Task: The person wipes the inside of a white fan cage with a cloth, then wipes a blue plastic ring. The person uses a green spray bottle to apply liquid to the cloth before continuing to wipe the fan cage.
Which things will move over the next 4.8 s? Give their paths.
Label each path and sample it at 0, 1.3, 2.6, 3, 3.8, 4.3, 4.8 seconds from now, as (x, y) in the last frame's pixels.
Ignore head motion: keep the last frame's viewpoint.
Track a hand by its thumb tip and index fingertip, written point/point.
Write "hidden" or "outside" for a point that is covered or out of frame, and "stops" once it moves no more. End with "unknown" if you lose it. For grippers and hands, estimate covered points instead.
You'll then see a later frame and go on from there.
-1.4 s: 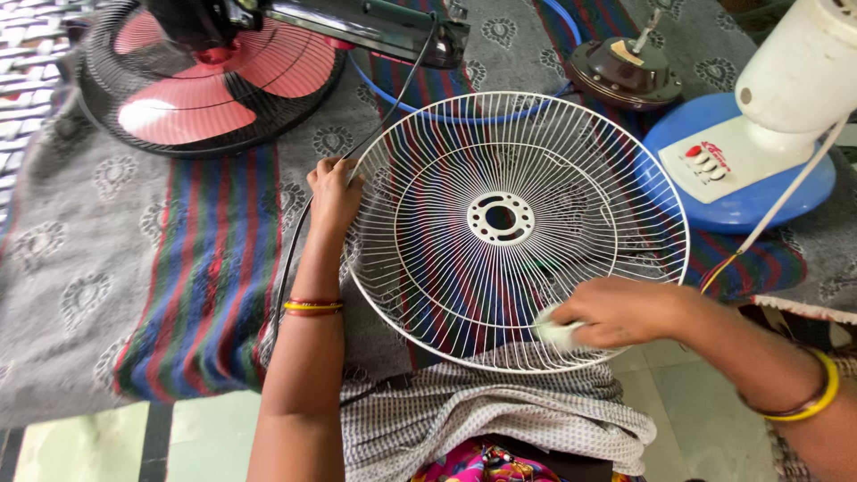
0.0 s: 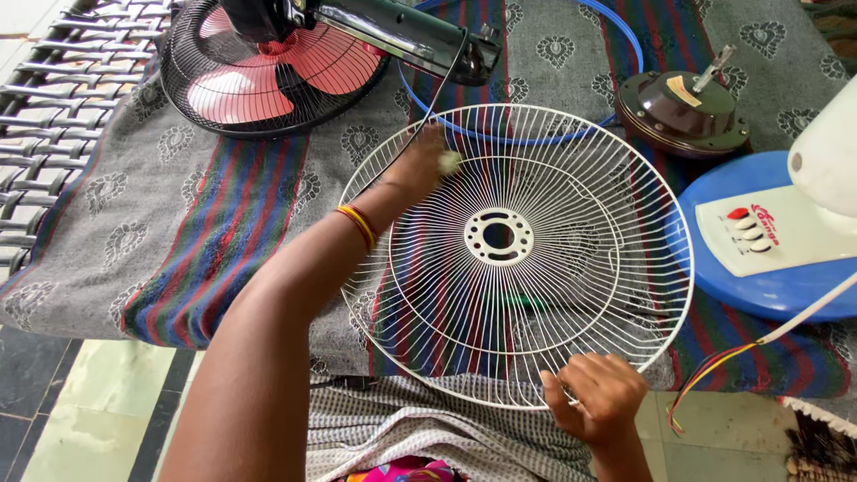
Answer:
white wire fan cage: (508, 245) (494, 239) (495, 242) (494, 243) (495, 234) stops
pale green cleaning cloth: (446, 162) (462, 200) (462, 226) (462, 228) (453, 200) (497, 256) (442, 185)
left hand: (453, 165)/(456, 134) (468, 211)/(460, 198) (476, 249)/(490, 225) (476, 250)/(489, 227) (468, 223)/(458, 168) (494, 284)/(516, 267) (477, 207)/(488, 199)
right hand: (548, 368)/(568, 384) (542, 362)/(552, 376) (540, 372)/(547, 388) (540, 372)/(547, 386) (543, 359)/(550, 375) (531, 367)/(535, 374) (534, 367)/(537, 374)

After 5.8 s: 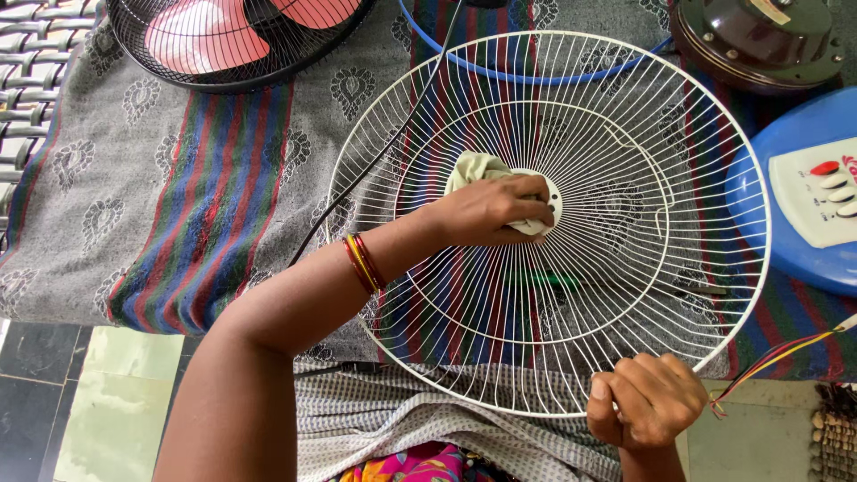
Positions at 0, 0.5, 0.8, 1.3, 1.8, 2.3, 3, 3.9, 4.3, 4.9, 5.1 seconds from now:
pale green cleaning cloth: (485, 181) (504, 162) (498, 171) (487, 167) (482, 176) (469, 167) (480, 177) (478, 173) (472, 172) (478, 171) (480, 176)
left hand: (544, 240)/(552, 224) (526, 167)/(530, 145) (542, 231)/(561, 221) (549, 214)/(564, 200) (549, 212)/(556, 200) (546, 195)/(548, 182) (551, 208)/(558, 192) (551, 195)/(554, 183) (551, 194)/(551, 183) (549, 189)/(547, 180) (558, 197)/(562, 183)

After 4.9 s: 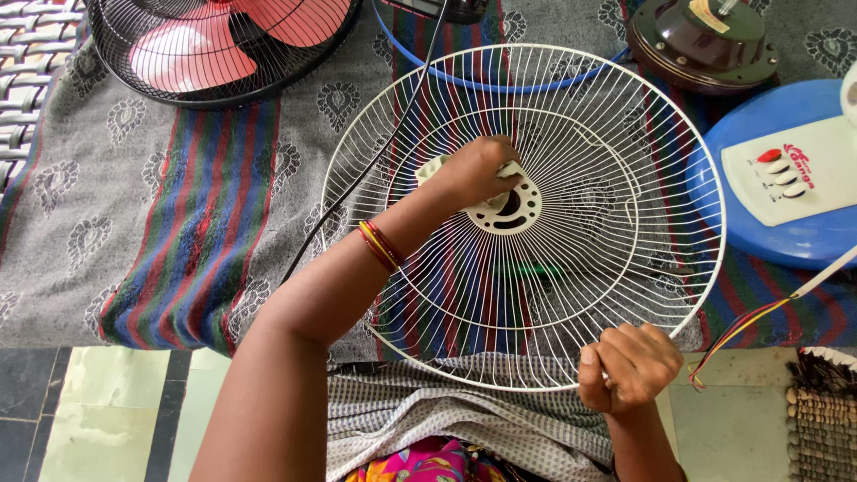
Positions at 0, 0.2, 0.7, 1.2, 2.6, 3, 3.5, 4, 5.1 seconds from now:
pale green cleaning cloth: (455, 175) (458, 179) (464, 177) (464, 184) (447, 136) (574, 226) (475, 118) (555, 180) (584, 302)
left hand: (522, 189)/(519, 182) (530, 197)/(534, 183) (532, 196)/(535, 180) (538, 196)/(539, 182) (507, 168)/(484, 113) (589, 299)/(622, 255) (497, 122)/(503, 116) (537, 213)/(547, 185) (551, 308)/(580, 286)
right hand: (595, 343)/(600, 357) (594, 343)/(600, 357) (600, 345)/(612, 356) (603, 344)/(615, 357) (603, 344)/(615, 359) (590, 338)/(601, 346) (599, 330)/(611, 339) (608, 333)/(618, 348) (621, 332)/(623, 336)

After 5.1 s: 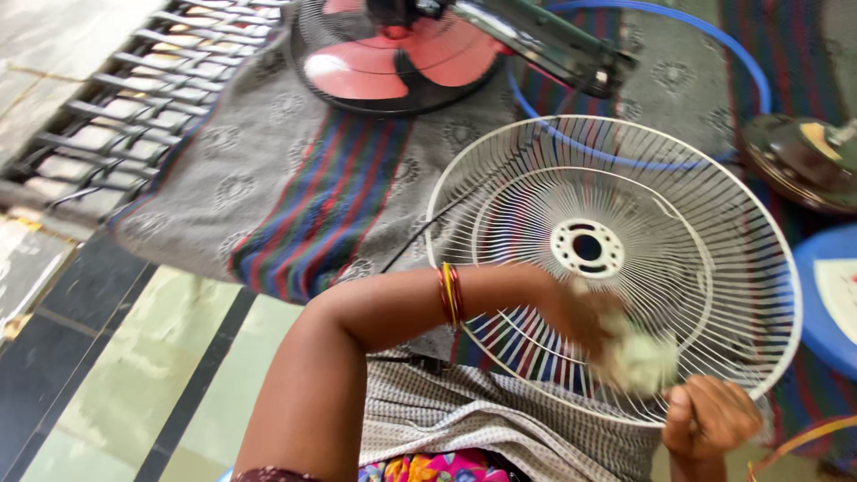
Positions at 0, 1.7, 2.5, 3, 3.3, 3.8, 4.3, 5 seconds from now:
white wire fan cage: (599, 260) hidden (583, 230) (584, 228) (582, 238) (586, 250) (598, 254) (600, 259)
pale green cleaning cloth: (637, 357) (489, 161) (493, 258) (598, 151) (509, 157) (587, 148) (474, 214) (639, 292)
left hand: (605, 354)/(634, 343) (499, 208)/(501, 191) (482, 181)/(467, 149) (473, 141)/(480, 127) (465, 141)/(476, 123) (481, 160)/(483, 138) (483, 168)/(483, 138) (483, 180)/(485, 153)

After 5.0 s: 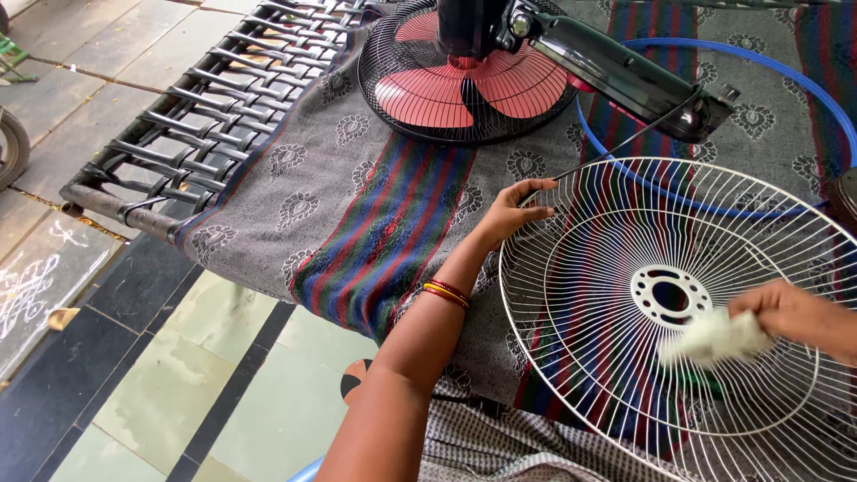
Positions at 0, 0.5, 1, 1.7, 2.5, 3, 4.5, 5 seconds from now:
pale green cleaning cloth: (714, 340) (588, 237) (574, 227) (581, 167) (630, 143) (800, 184) (806, 452) (679, 206)
left hand: (552, 213)/(555, 186) (555, 204)/(559, 188) (555, 207)/(563, 188) (536, 185)/(536, 170) (540, 199)/(538, 172) (533, 200)/(540, 171) (543, 202)/(537, 167) (543, 200)/(538, 171)
right hand: (741, 326)/(719, 326) (586, 262)/(603, 222) (595, 237)/(583, 226) (571, 193)/(566, 174) (626, 176)/(634, 149) (806, 204)/(801, 193) outside/(821, 449) (668, 240)/(690, 218)

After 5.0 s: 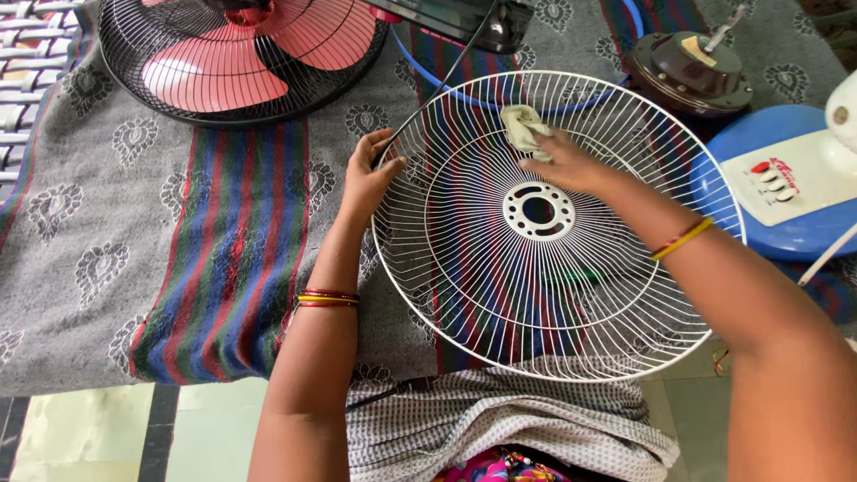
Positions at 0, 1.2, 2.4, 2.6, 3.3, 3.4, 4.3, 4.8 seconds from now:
white wire fan cage: (548, 218) (551, 218) (553, 218) (572, 221) (599, 206) (667, 118) (563, 241) (578, 241)
pale green cleaning cloth: (525, 129) (542, 203) (711, 247) (781, 220) outside outside (665, 242) (632, 239)
left hand: (405, 161)/(390, 132) (408, 161)/(396, 131) (400, 154)/(396, 133) (424, 178)/(409, 156) (604, 333)/(597, 336) (478, 197)/(500, 210) (383, 293)/(405, 288) (370, 257)/(360, 221)
right hand: (525, 164)/(537, 136) (568, 244)/(542, 229) (717, 266)/(706, 241) (795, 245)/(815, 212) outside outside (686, 271)/(692, 247) (657, 270)/(644, 250)

